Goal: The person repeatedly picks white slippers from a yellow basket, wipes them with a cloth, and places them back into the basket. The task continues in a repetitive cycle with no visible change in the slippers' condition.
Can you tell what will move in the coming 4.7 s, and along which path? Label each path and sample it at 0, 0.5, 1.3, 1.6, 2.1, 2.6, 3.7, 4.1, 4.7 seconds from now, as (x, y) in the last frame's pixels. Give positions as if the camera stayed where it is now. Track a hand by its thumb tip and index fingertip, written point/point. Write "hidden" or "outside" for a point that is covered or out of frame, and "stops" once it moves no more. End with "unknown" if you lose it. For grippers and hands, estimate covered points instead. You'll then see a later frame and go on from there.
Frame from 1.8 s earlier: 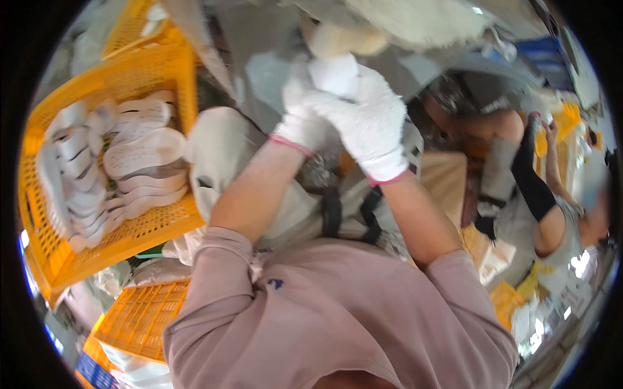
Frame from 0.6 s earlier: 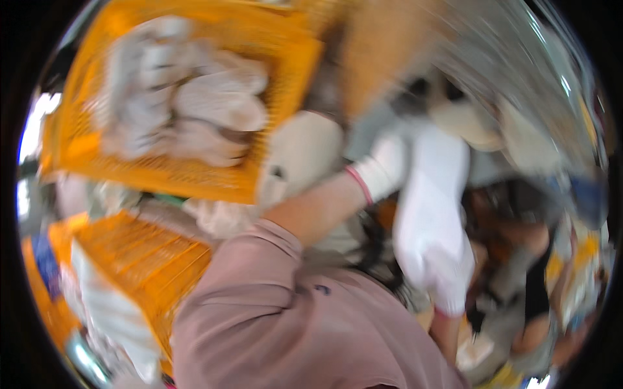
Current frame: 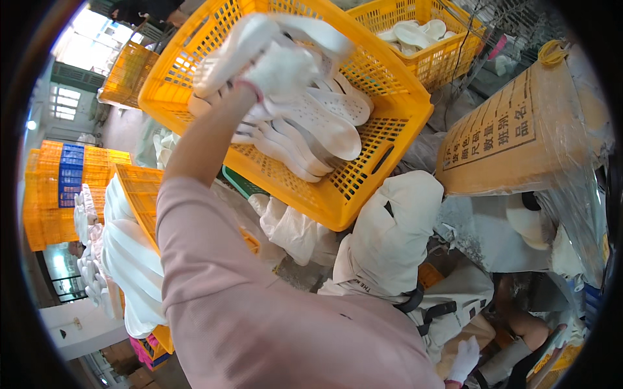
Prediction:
stack of white slipper soles: (287, 44) (348, 182) hidden hidden hidden hidden hidden hidden hidden
white slipper sole: hidden hidden (311, 135) (477, 288) (526, 290) (508, 231) (517, 228) (517, 263) (496, 241)
left hand: (304, 84)/(301, 79) (315, 135)/(318, 135) (227, 90)/(250, 76) (437, 250)/(443, 245) (527, 250)/(527, 248) (484, 217)/(472, 195) (509, 215)/(501, 207) (527, 241)/(524, 238) (504, 206)/(512, 223)
right hand: (463, 344)/(470, 338) (360, 237)/(397, 177) (376, 267)/(398, 234) (485, 332)/(502, 321) (515, 313)/(530, 307) (537, 247)/(532, 244) (529, 248)/(535, 248) (513, 279)/(526, 261) (488, 257)/(502, 245)

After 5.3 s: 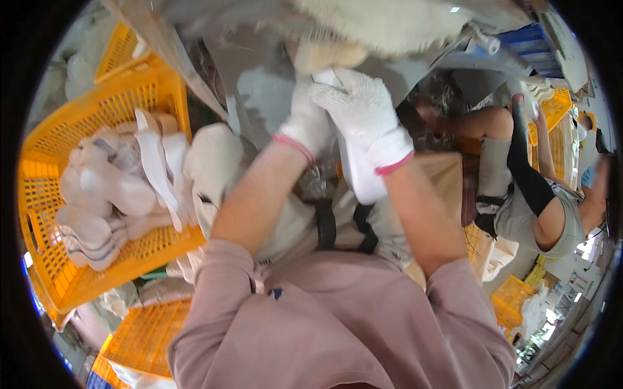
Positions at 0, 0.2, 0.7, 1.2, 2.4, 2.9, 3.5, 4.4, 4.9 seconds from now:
white slipper sole: (352, 146) (338, 129) (329, 109) (332, 82) (361, 121) hidden hidden hidden hidden
white slipper sole: (156, 167) (156, 167) (156, 167) (156, 167) (156, 167) (146, 192) (394, 140) (333, 106) (400, 63)
left hand: (336, 70)/(346, 68) (323, 55)/(340, 61) (307, 51)/(325, 57) (297, 67)/(312, 58) (301, 66)/(328, 63) (129, 176)/(128, 181) (378, 117)/(378, 110) (331, 114)/(319, 92) (381, 50)/(384, 54)
right hand: (320, 102)/(330, 97) (322, 126)/(324, 85) (314, 144)/(340, 108) (312, 105)/(314, 91) (394, 171)/(392, 148) (432, 196)/(434, 177) (429, 182)/(434, 167) (376, 59)/(369, 54) (409, 87)/(447, 60)

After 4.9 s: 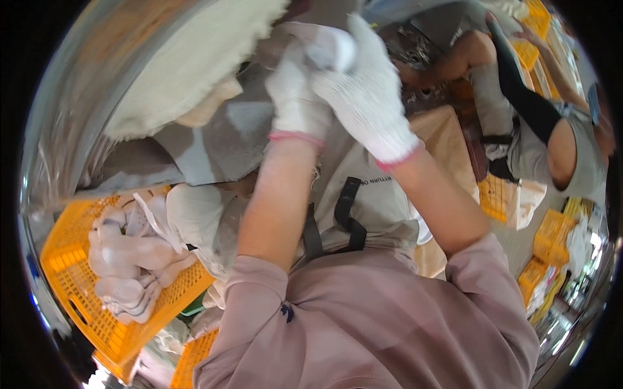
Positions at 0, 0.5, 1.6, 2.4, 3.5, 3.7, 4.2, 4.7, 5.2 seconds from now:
white slipper sole: (316, 47) (313, 114) (245, 111) (261, 163) (259, 141) (242, 119) (299, 139) hidden hidden
white slipper sole: (174, 225) (174, 225) (174, 225) (174, 225) (174, 225) (174, 225) (174, 225) (161, 238) (342, 128)
left hand: (295, 42)/(307, 42) (300, 86)/(302, 92) (264, 93)/(255, 84) (237, 87)/(256, 71) (244, 90)/(266, 76) (224, 93)/(244, 74) (230, 99)/(245, 81) (146, 234)/(142, 228) (298, 138)/(310, 127)
right hand: (324, 74)/(359, 19) (304, 68)/(299, 45) (247, 125)/(256, 111) (253, 196)/(254, 142) (276, 182)/(259, 140) (274, 158)/(271, 133) (364, 172)/(356, 151) (418, 174)/(415, 149) (394, 163)/(393, 134)

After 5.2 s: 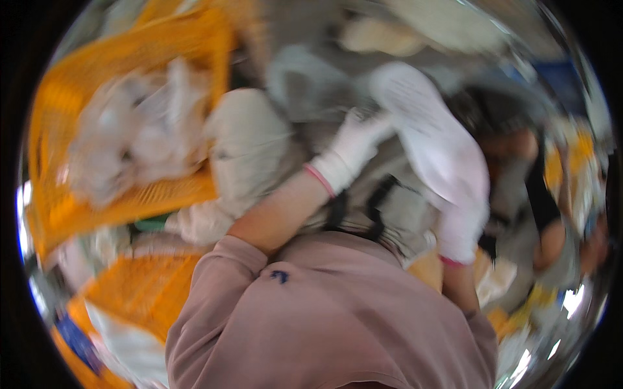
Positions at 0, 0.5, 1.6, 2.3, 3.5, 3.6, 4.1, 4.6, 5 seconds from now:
white slipper sole: (428, 131) (419, 59) (453, 91) (423, 89) (380, 70) (381, 68) (366, 109) (367, 75) (368, 79)
left hand: (388, 117)/(396, 116) (372, 36)/(375, 41) (426, 66)/(428, 68) (413, 69)/(409, 68) (396, 81)/(382, 61) (398, 77)/(386, 61) (358, 42)/(377, 44) (343, 37)/(362, 41) (337, 50)/(361, 46)
right hand: (449, 179)/(455, 159) (427, 82)/(433, 77) (452, 111)/(490, 90) (422, 86)/(434, 63) (363, 81)/(375, 75) (364, 78)/(373, 70) (356, 122)/(364, 92) (343, 104)/(367, 77) (341, 78)/(359, 66)

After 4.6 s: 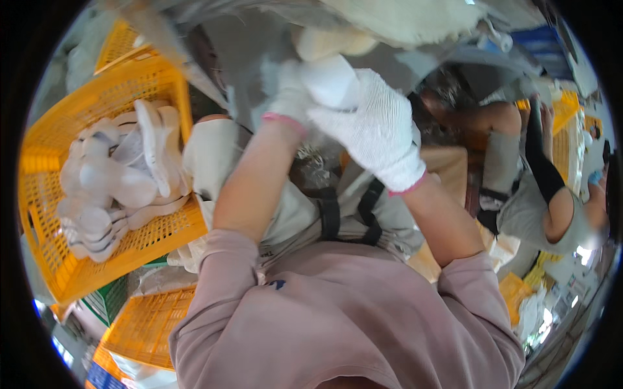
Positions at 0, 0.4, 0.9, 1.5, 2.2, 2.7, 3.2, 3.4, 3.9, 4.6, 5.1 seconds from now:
white slipper sole: (331, 83) (334, 87) (342, 82) (346, 94) hidden hidden hidden hidden hidden hidden hidden
stack of white slipper soles: (86, 219) (86, 219) (86, 219) (86, 219) (93, 207) (144, 224) (112, 248) (139, 231) hidden hidden hidden
white slipper sole: hidden hidden hidden hidden hidden hidden hidden (190, 190) (398, 145) (369, 53) (353, 121)
left hand: (300, 43)/(322, 42) (296, 58)/(321, 48) (307, 49)/(329, 44) (310, 47)/(346, 43) (99, 210)/(94, 210) (164, 238)/(151, 222) (129, 268)/(127, 253) (129, 257)/(131, 249) (340, 132)/(340, 118) (318, 51)/(303, 55) (359, 102)/(355, 87)
right hand: (311, 120)/(332, 85) (303, 93)/(321, 74) (341, 130)/(348, 103) (357, 119)/(358, 89) (420, 162)/(422, 144) (197, 273)/(166, 191) (171, 306)/(121, 239) (254, 222)/(236, 198) (419, 200)/(424, 175) (413, 54)/(407, 51) (387, 42)/(377, 33)

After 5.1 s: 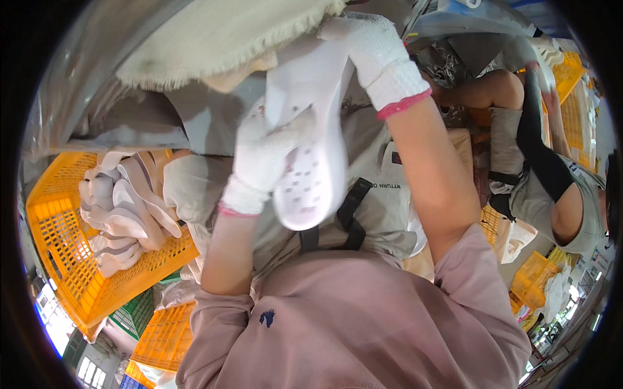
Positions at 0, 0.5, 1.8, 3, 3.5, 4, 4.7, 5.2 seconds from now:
white slipper sole: (310, 131) (347, 39) (282, 86) (287, 97) (299, 128) (303, 132) (330, 137) hidden
left hand: (307, 111)/(305, 94) (313, 29)/(326, 40) (260, 74)/(285, 60) (253, 61)/(274, 51) (239, 80)/(261, 66) (251, 71)/(269, 59) (261, 74)/(290, 67) (153, 170)/(154, 153)
right hand: (332, 34)/(322, 26) (358, 68)/(390, 30) (271, 110)/(278, 90) (275, 153)/(278, 110) (249, 116)/(252, 101) (290, 195)/(297, 161) (371, 194)/(377, 151) (402, 214)/(399, 190)

